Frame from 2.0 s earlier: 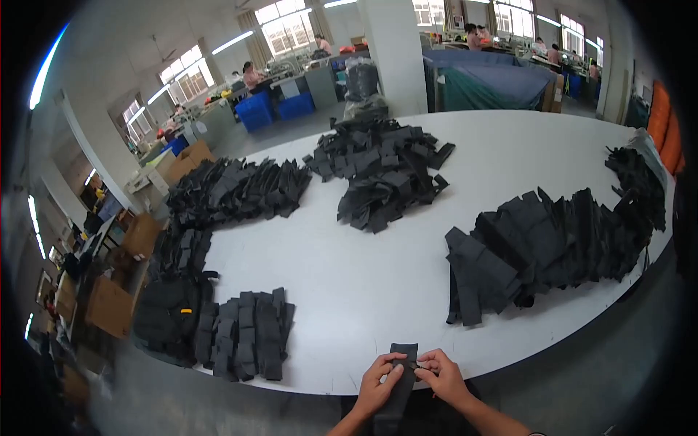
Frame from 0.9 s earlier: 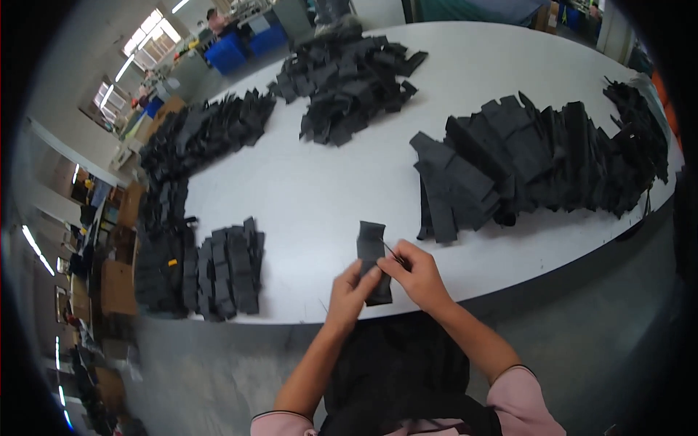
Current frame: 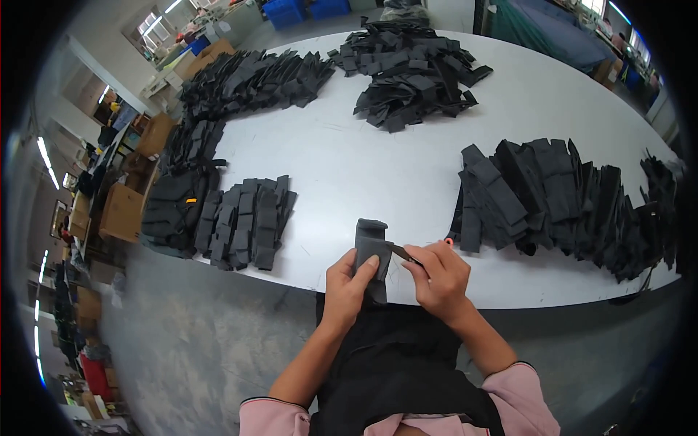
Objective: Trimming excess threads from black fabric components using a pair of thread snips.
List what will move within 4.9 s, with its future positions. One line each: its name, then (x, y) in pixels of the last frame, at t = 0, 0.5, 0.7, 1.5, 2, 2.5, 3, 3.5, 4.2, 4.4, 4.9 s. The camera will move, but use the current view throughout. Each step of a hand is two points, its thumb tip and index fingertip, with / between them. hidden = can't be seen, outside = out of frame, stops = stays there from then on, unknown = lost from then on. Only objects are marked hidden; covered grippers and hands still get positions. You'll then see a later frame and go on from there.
black thread snips with orange cord: (406, 255) (366, 250) (356, 250) (376, 264) (358, 244) (352, 278) (352, 279) (356, 280) (339, 294) (340, 294) (361, 286)
black fabric strap piece: (372, 258) (343, 252) (341, 253) (337, 267) (340, 275) (325, 273) (329, 276) (332, 277) (336, 279) (336, 279) (329, 273)
left hand: (375, 257)/(381, 257) (350, 256)/(352, 260) (350, 258)/(350, 263) (334, 258)/(335, 271) (333, 259)/(347, 264) (315, 256)/(328, 260) (317, 258)/(330, 274) (320, 261)/(334, 268) (325, 261)/(338, 268) (325, 261)/(338, 268) (309, 260)/(333, 270)
right hand: (408, 260)/(410, 250) (371, 257)/(368, 242) (360, 255)/(359, 242) (370, 272)/(370, 253) (341, 251)/(348, 257) (349, 285)/(352, 272) (354, 283)/(355, 271) (351, 288)/(352, 282) (343, 302)/(343, 288) (343, 302)/(344, 288) (357, 293)/(358, 279)

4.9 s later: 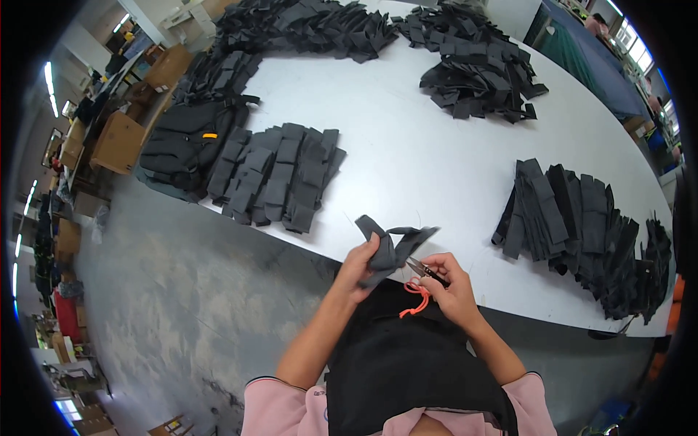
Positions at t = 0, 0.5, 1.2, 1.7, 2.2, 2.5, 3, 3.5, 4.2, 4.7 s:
black thread snips with orange cord: (426, 271) (505, 238) (478, 233) (457, 228) (417, 228) (425, 229) (417, 247) (422, 240) (428, 231) (435, 240)
black fabric strap piece: (387, 250) (259, 164) (275, 165) (269, 166) stops
black fabric strap piece: (543, 203) (543, 203) (543, 191) (449, 193) (388, 220) (407, 230) (400, 223) (425, 223) (419, 239) (424, 247)
left hand: (373, 233)/(392, 248) (273, 180)/(263, 166) (291, 172)/(280, 166) (375, 182)/(364, 158) (401, 222)/(396, 200) (387, 227)/(407, 208) (383, 232)/(375, 212) (415, 262)/(406, 215) (397, 238)/(400, 219) (398, 224)/(403, 242)
right hand: (421, 278)/(424, 263) (510, 232)/(510, 226) (546, 210)/(560, 199) (444, 232)/(455, 211) (397, 235)/(401, 224) (410, 237)/(415, 227) (407, 249)/(407, 230) (419, 252)/(422, 226) (429, 240)/(429, 222) (419, 258)/(421, 242)

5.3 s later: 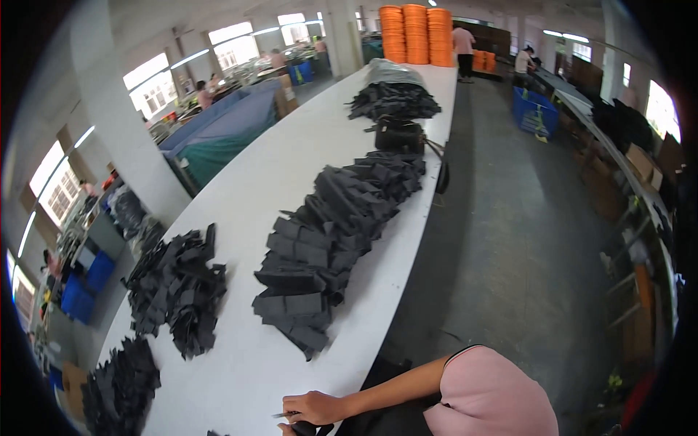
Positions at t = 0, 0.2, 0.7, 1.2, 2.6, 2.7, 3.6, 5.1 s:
black thread snips with orange cord: (286, 414) hidden hidden hidden (294, 431) (295, 432) (295, 423) hidden
black fabric strap piece: (305, 429) hidden hidden hidden outside outside outside outside
left hand: (283, 424)/(301, 424) (281, 416)/(299, 416) (283, 410)/(298, 410) (283, 414)/(293, 409) outside outside outside outside
right hand: (292, 421)/(290, 416) (306, 422)/(301, 416) (300, 416)/(299, 415) (289, 417)/(291, 410) (304, 425)/(287, 424) (305, 425)/(288, 425) (303, 424)/(288, 424) (321, 432)/outside

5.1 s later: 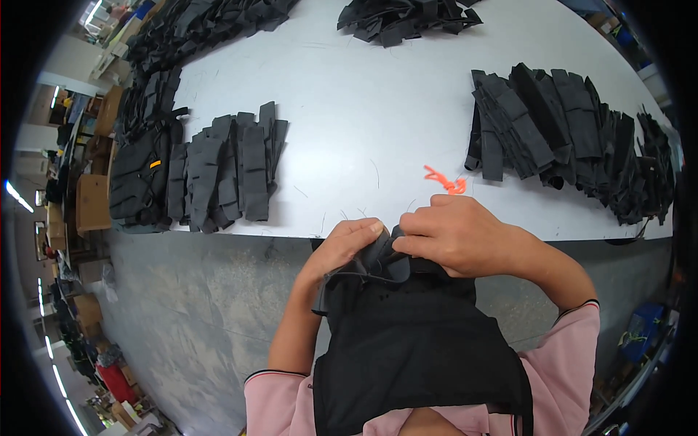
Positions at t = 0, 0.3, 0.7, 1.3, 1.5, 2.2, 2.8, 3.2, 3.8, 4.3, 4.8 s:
black thread snips with orange cord: hidden hidden hidden hidden (396, 248) (421, 240) (420, 225) (387, 228) (403, 218) (391, 252) (387, 260)
black fabric strap piece: (374, 262) (374, 264) (376, 261) (377, 256) (374, 253) (379, 242) (357, 206) (353, 197) (352, 204) (337, 204) (337, 206)
left hand: (380, 223)/(384, 243) (382, 223)/(387, 242) (378, 224)/(385, 244) (374, 219)/(380, 240) (369, 217)/(375, 240) (369, 220)/(377, 231) (375, 234)/(364, 208) (372, 225)/(354, 208) (368, 216)/(363, 202) (318, 198)/(347, 173) (314, 202)/(342, 173)
right hand: (424, 248)/(406, 244) (416, 250)/(395, 248) (415, 255)/(400, 248) (410, 253)/(395, 246) (415, 250)/(407, 238) (417, 260)/(406, 231) (402, 228)/(402, 212) (401, 237)/(395, 219) (397, 228)/(399, 211) (389, 256)/(390, 241) (387, 261)/(387, 250)

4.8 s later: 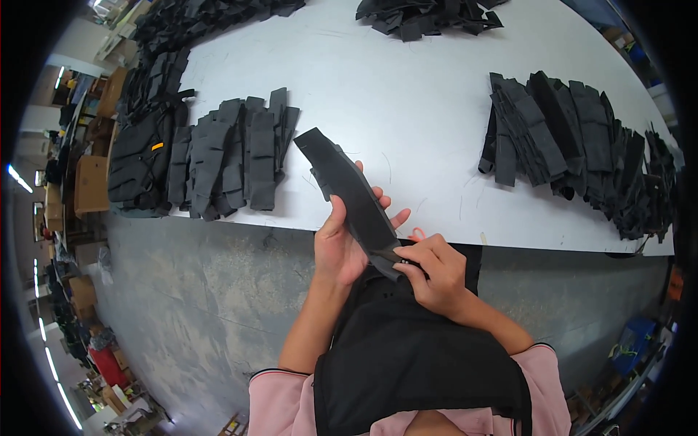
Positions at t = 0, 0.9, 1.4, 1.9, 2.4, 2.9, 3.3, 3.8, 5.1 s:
black thread snips with orange cord: (399, 259) (390, 240) (413, 228) (411, 233) (403, 234) (419, 245) (384, 255) (388, 255) (410, 211)
black fabric strap piece: (351, 201) (354, 199) (360, 199) (363, 200) (369, 205) (361, 209) (362, 213) (366, 215) (370, 224)
left hand: (328, 194)/(358, 166) (332, 201)/(367, 174) (332, 200)/(372, 191) (335, 200)/(377, 198) (343, 202)/(380, 203) (344, 206)/(366, 221) (368, 217)/(367, 237) (373, 219)/(371, 239) (373, 219)/(380, 216)
right hand: (398, 260)/(400, 249) (392, 243)/(396, 230) (419, 236)/(422, 222) (419, 241)/(423, 228) (418, 243)/(417, 231) (413, 248)/(418, 233) (387, 257)/(387, 243) (389, 258)/(389, 246) (415, 218)/(416, 202)

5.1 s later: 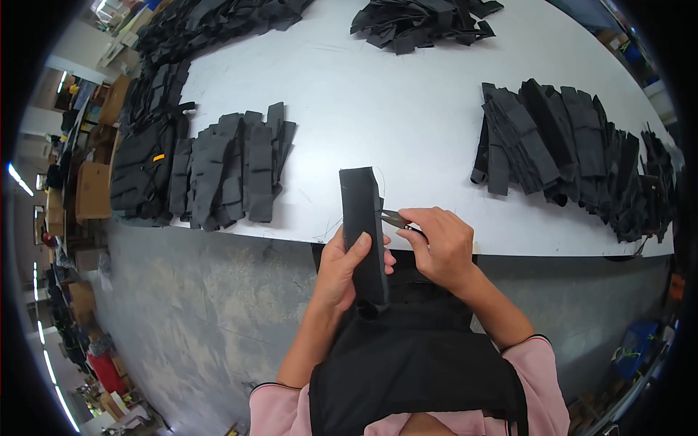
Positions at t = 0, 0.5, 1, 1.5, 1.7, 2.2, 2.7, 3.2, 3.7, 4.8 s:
black thread snips with orange cord: (401, 222) (407, 223) (384, 224) (402, 254) (378, 291) (385, 251) (408, 210) (415, 204) (432, 171) (447, 200)
black fabric strap piece: (363, 235) (369, 238) (378, 239) (347, 230) (332, 234) (353, 236) (375, 233) (378, 229) (391, 221) (378, 204)
left hand: (366, 230)/(373, 228) (372, 233)/(378, 231) (386, 240)/(388, 229) (324, 205)/(351, 210) (335, 213)/(351, 219) (334, 210)/(363, 226) (386, 237)/(371, 203) (388, 247)/(373, 201) (374, 246)/(385, 212) (364, 239)/(387, 197)
right hand: (407, 229)/(407, 214) (412, 230)/(415, 219) (400, 231)/(394, 216) (389, 262)/(393, 239) (364, 294)/(358, 274) (370, 261)/(376, 243) (406, 215)/(410, 195) (412, 211)/(415, 190) (409, 193)/(410, 198) (434, 203)/(439, 191)

